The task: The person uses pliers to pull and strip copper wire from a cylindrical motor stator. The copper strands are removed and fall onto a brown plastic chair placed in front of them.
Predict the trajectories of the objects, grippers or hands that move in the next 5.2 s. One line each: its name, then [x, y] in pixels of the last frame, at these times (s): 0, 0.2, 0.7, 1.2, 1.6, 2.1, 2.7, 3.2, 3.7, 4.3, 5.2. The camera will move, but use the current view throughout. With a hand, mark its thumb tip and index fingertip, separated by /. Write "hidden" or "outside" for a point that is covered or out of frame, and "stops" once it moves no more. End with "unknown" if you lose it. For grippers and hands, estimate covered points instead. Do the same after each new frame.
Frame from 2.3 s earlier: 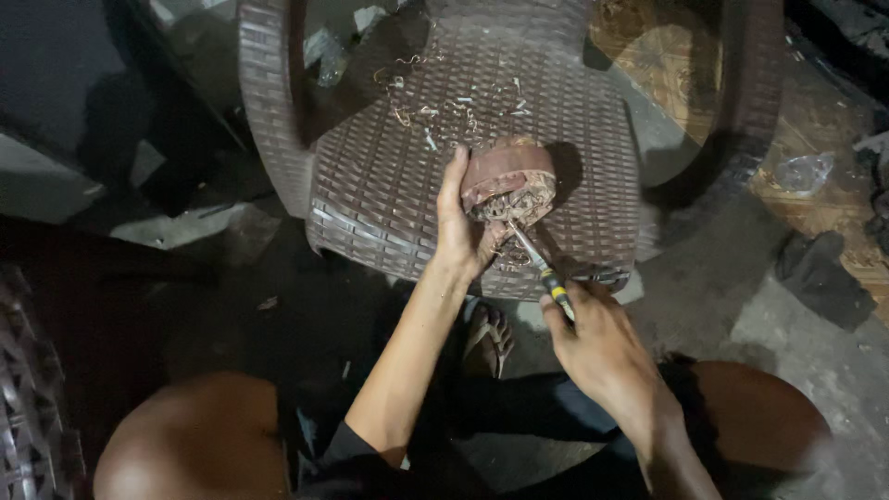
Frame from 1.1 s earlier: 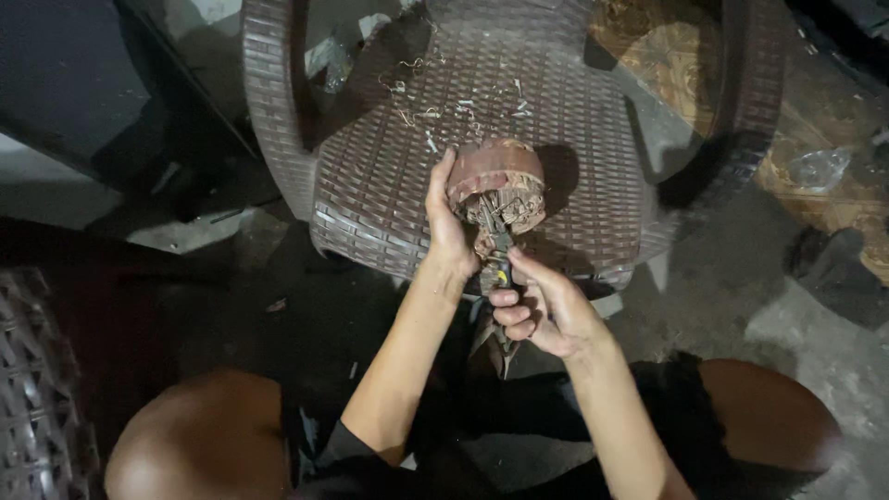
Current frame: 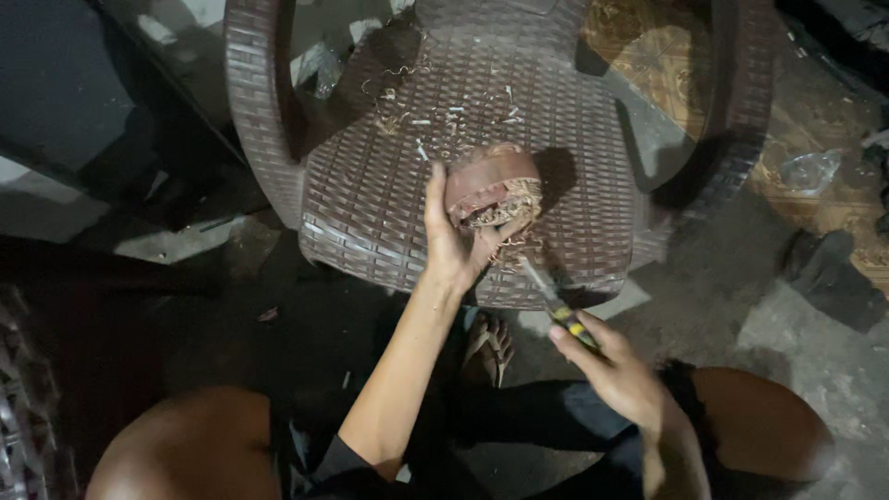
reddish-brown cylindrical motor stator: [493, 189] [504, 185] [568, 191] [578, 218] [533, 229] [528, 210] [526, 204] [522, 211] [519, 208] [522, 212] [548, 229]
yellow and black needle-nose pliers: [558, 308] [625, 290] [659, 185] [651, 182] [580, 195] [601, 316] [536, 261] [541, 264] [533, 260] [539, 263] [572, 277]
left hand: [431, 169]/[495, 158] [444, 172]/[501, 157] [547, 250]/[516, 157] [509, 163]/[562, 189] [494, 167]/[549, 203] [484, 165]/[536, 179] [480, 164]/[534, 177] [479, 171]/[533, 179] [472, 175]/[528, 177] [481, 173]/[532, 181] [504, 163]/[513, 174]
right hand: [558, 338]/[552, 337] [597, 308]/[585, 309] [564, 219]/[597, 182] [606, 275]/[632, 182] [558, 270]/[564, 198] [596, 350]/[579, 325] [538, 285]/[561, 273] [543, 275]/[531, 278] [558, 267]/[525, 273] [545, 250]/[529, 275] [549, 265]/[543, 266]

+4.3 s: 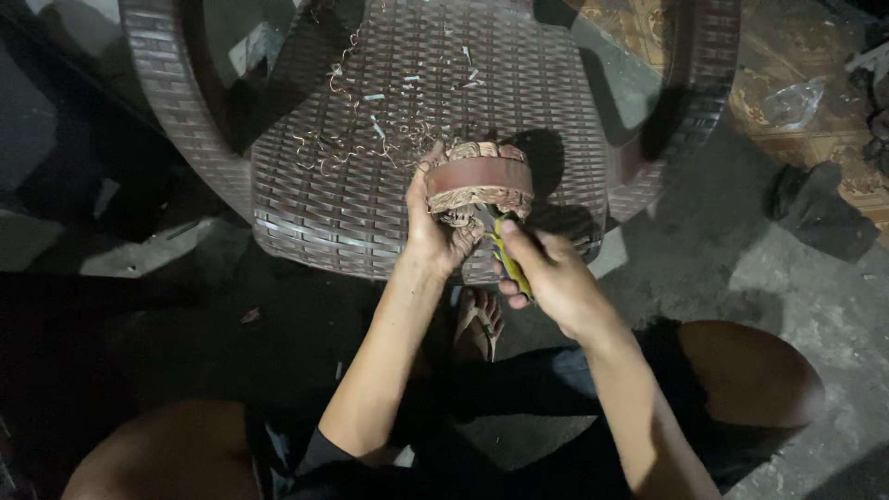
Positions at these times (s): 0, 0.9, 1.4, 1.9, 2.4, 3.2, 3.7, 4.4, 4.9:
reddish-brown cylindrical motor stator: [479, 183] [509, 198] [529, 165] [499, 172] [491, 170] [460, 155] [472, 158] stops
yellow and black needle-nose pliers: [500, 236] [537, 247] [540, 212] [520, 222] [517, 212] [493, 218] [522, 232] [496, 223] [505, 217]
left hand: [429, 145]/[487, 148] [450, 133]/[469, 143] [471, 197]/[506, 183] [450, 140]/[503, 153] [440, 140]/[492, 146] [394, 135]/[476, 126] [412, 137]/[483, 137] [414, 134]/[481, 136] [405, 142]/[474, 135]
right hand: [503, 222]/[492, 250] [510, 237]/[508, 238] [527, 208]/[542, 226] [509, 225]/[525, 229] [514, 227]/[518, 240] [515, 224]/[488, 247] [511, 245]/[548, 223] [519, 212]/[508, 251] [511, 234]/[503, 245]

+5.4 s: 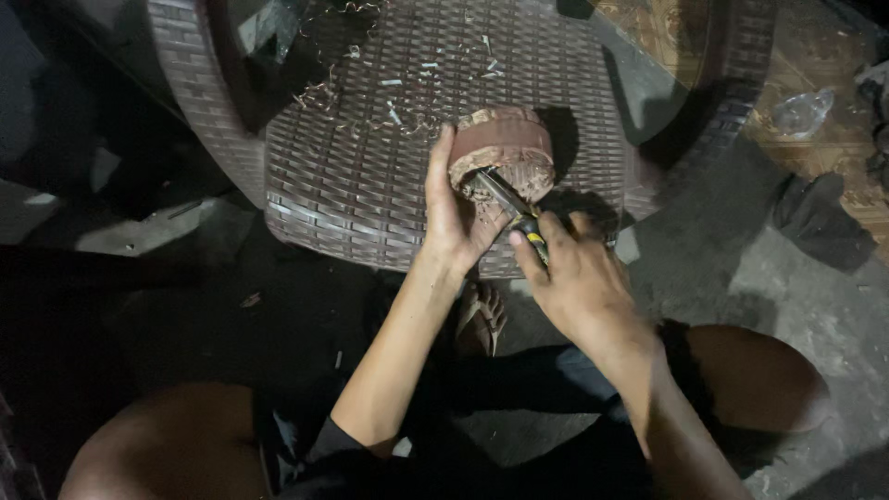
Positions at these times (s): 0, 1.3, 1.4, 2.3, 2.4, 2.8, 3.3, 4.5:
reddish-brown cylindrical motor stator: [501, 154] [499, 159] [501, 159] [505, 157] [502, 162] [490, 158] [544, 160] [500, 155]
yellow and black needle-nose pliers: [528, 225] [520, 215] [522, 212] [511, 206] [517, 204] [500, 211] [548, 205] [512, 222]
left hand: [439, 129]/[504, 130] [434, 136]/[502, 132] [439, 133]/[503, 133] [445, 135]/[500, 134] [441, 137]/[500, 136] [426, 133]/[480, 129] [507, 130]/[526, 155] [453, 125]/[497, 129]
right hand: [521, 243]/[549, 221] [508, 222]/[544, 208] [509, 217]/[544, 206] [499, 213]/[527, 209] [503, 202]/[533, 202] [512, 206]/[486, 225] [536, 213]/[539, 228] [533, 214]/[501, 223]

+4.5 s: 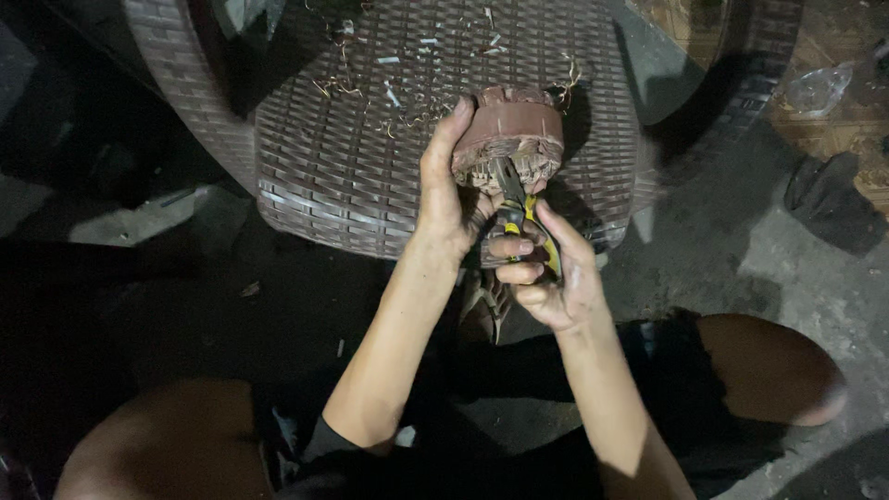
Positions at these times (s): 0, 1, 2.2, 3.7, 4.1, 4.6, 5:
reddish-brown cylindrical motor stator: [507, 139] [521, 128] [515, 138] [482, 121] [493, 121] [498, 130] [468, 119]
yellow and black needle-nose pliers: [520, 211] [520, 205] [523, 203] [497, 218] [513, 220] [505, 218] [488, 219]
left hand: [457, 106]/[504, 110] [465, 105]/[516, 110] [467, 104]/[514, 111] [410, 92]/[504, 92] [429, 92]/[518, 107] [443, 99]/[514, 103] [395, 100]/[493, 101]
right hand: [543, 202]/[508, 212] [506, 225]/[540, 214] [528, 209]/[512, 220] [521, 227]/[504, 254] [500, 230]/[537, 213] [494, 228]/[506, 233] [517, 210]/[503, 234]

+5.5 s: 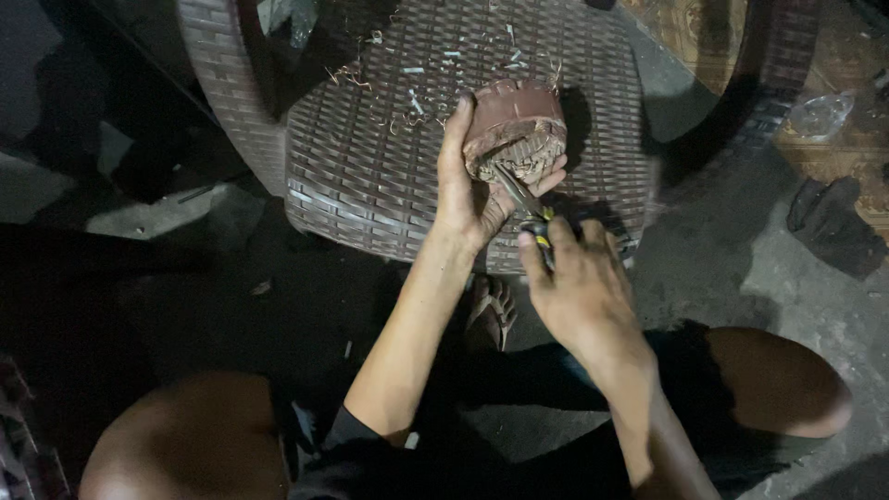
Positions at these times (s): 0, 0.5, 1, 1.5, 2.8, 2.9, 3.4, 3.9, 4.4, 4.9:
reddish-brown cylindrical motor stator: [514, 131] [506, 128] [497, 123] [508, 131] [520, 143] [522, 149] [577, 155] [574, 156] [531, 146] [539, 155]
yellow and black needle-nose pliers: [538, 221] [521, 227] [526, 224] [513, 219] [517, 200] [524, 205] [579, 206] [548, 223] [543, 208] [550, 215]
left hand: [456, 107]/[533, 113] [442, 104]/[529, 112] [430, 106]/[520, 110] [443, 106]/[533, 116] [453, 121]/[532, 121] [457, 119]/[522, 120] [538, 120]/[556, 153] [598, 154]/[574, 152] [494, 110]/[532, 120] [504, 125]/[532, 130]
right hand: [526, 241]/[558, 224] [548, 221]/[522, 243] [534, 241]/[527, 239] [521, 237]/[516, 235] [527, 200]/[506, 211] [542, 192]/[503, 201] [564, 198]/[566, 199] [536, 236]/[566, 229] [532, 211]/[559, 202] [541, 224]/[565, 216]

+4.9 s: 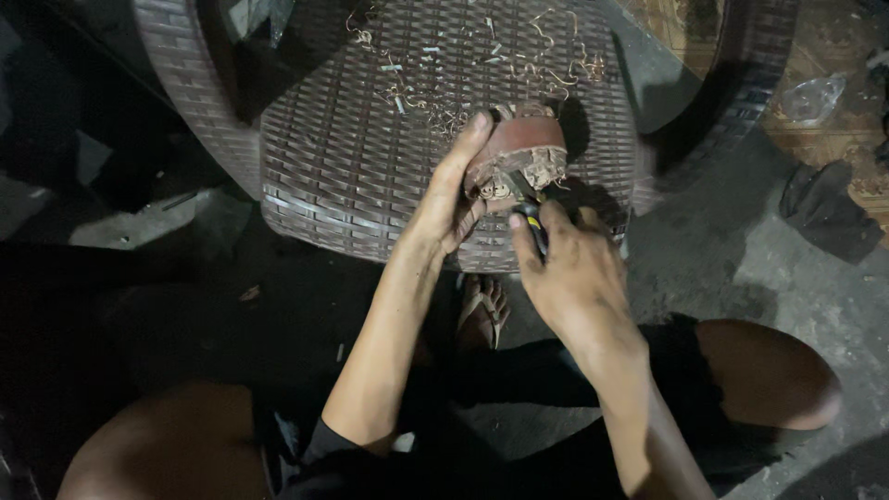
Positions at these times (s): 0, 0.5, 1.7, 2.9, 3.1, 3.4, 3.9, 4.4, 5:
reddish-brown cylindrical motor stator: [517, 151] [514, 157] [521, 155] [521, 153] [521, 154] [504, 146] [496, 147] [518, 152] [504, 142]
yellow and black needle-nose pliers: [529, 212] [531, 202] [521, 227] [526, 231] [521, 234] [511, 233] [514, 238] [530, 241] [515, 237]
left hand: [478, 122]/[511, 126] [479, 128]/[508, 130] [487, 129]/[515, 131] [488, 128]/[522, 132] [483, 123]/[527, 133] [458, 115]/[512, 121] [441, 111]/[516, 117] [478, 116]/[525, 128] [451, 108]/[517, 120]
right hand: [519, 223]/[546, 213] [528, 213]/[524, 208] [506, 238]/[535, 233] [525, 244]/[539, 231] [507, 251]/[535, 244] [499, 254]/[497, 249] [541, 263]/[509, 264] [519, 267]/[547, 242] [549, 250]/[521, 261]

